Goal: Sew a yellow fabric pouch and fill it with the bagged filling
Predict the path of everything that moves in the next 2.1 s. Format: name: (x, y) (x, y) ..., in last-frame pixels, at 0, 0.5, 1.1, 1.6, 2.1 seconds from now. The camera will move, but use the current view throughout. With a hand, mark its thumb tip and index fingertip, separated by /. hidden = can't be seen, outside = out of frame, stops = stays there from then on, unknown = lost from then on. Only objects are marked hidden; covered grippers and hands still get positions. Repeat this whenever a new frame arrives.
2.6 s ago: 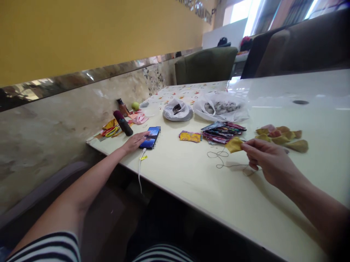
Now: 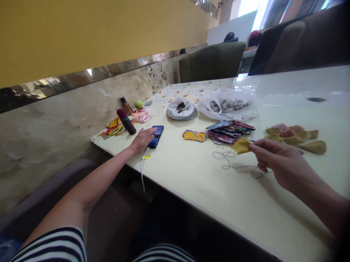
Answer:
dark sewing thread: (226, 159) (226, 160) (227, 160) (232, 165) (227, 160)
left hand: (153, 136)/(157, 130) (150, 136)/(153, 131) (176, 135)/(181, 129) (243, 145)/(234, 135) (148, 146)/(153, 142)

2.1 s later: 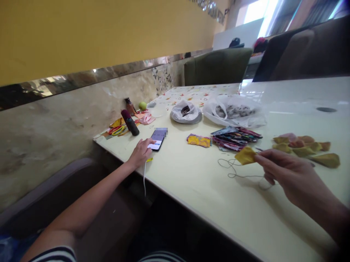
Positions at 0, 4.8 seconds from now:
yellow fabric pouch: (246, 156) (240, 167)
left hand: (151, 148)/(156, 144) (144, 127)/(147, 132)
right hand: (252, 156)/(253, 160) (244, 163)/(249, 171)

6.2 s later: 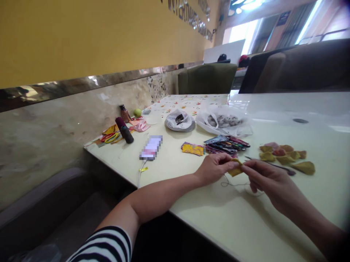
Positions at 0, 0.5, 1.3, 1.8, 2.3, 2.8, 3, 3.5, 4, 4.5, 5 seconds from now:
yellow fabric pouch: (236, 169) (234, 172) (237, 177) (236, 168) (230, 160) (228, 167) (226, 169) (214, 158) (226, 170) (228, 165) (209, 151)
left hand: (242, 164)/(237, 167) (240, 163)/(234, 169) (246, 167)/(234, 170) (237, 163)/(228, 165) (232, 156)/(223, 161) (233, 154)/(236, 161) (231, 159)/(233, 166) (217, 148)/(219, 154) (232, 155)/(232, 166) (224, 148)/(231, 166) (204, 143)/(210, 149)
right hand: (240, 168)/(241, 170) (239, 169)/(242, 177) (240, 168)/(243, 177) (243, 163)/(242, 171) (233, 168)/(237, 170) (239, 172)/(238, 175) (235, 172)/(235, 174) (253, 163)/(251, 158) (227, 175)/(221, 174) (229, 170)/(222, 170) (245, 165)/(243, 164)

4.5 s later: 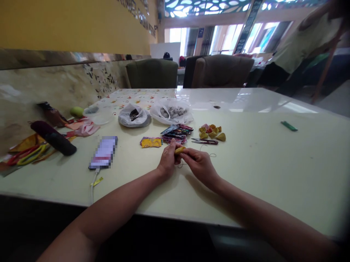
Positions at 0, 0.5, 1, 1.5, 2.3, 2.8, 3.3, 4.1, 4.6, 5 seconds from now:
yellow fabric pouch: (179, 151) (165, 142) (164, 141) (164, 142) (164, 141) (161, 141) stops
left hand: (174, 136)/(182, 150) (160, 135)/(165, 140) (160, 132)/(164, 139) (160, 132)/(164, 139) (160, 129)/(164, 138) (156, 131)/(162, 138) (156, 135)/(160, 139) (154, 134)/(159, 137) stops
right hand: (181, 154)/(176, 156) (191, 146)/(190, 146) (180, 120)/(178, 122) (176, 117)/(175, 118) (165, 129)/(168, 129) (166, 138)/(167, 142) (165, 139)/(161, 141) (163, 141)/(160, 138) (165, 137)/(163, 139) (163, 139)/(158, 140)

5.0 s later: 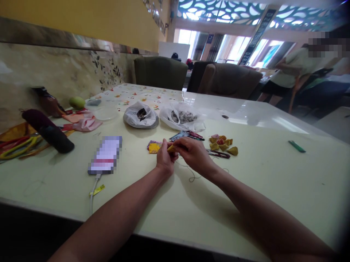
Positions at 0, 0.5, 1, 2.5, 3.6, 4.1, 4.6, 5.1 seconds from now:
tuft of whitish filling: hidden hidden hidden hidden hidden (192, 116) (192, 130) (182, 149)
right hand: (177, 148)/(172, 148) (182, 150)/(171, 148) (185, 151)/(174, 151) (185, 152)/(183, 154) (198, 117)/(195, 117) (194, 116)/(192, 115) (194, 129)/(195, 128) (185, 150)/(184, 157)

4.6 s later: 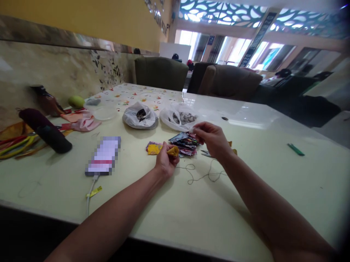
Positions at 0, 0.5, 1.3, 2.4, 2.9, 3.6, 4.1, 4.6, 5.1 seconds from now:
tuft of whitish filling: (191, 132) (181, 151) (179, 151) (179, 150) (180, 151) (180, 152) (179, 152) hidden hidden
right hand: (193, 131)/(194, 129) (184, 152)/(183, 159) (184, 152)/(179, 153) (183, 152)/(179, 149) (184, 154)/(178, 150) (184, 154)/(177, 149) (181, 156)/(174, 150) (179, 160)/(171, 158) (181, 155)/(180, 155)

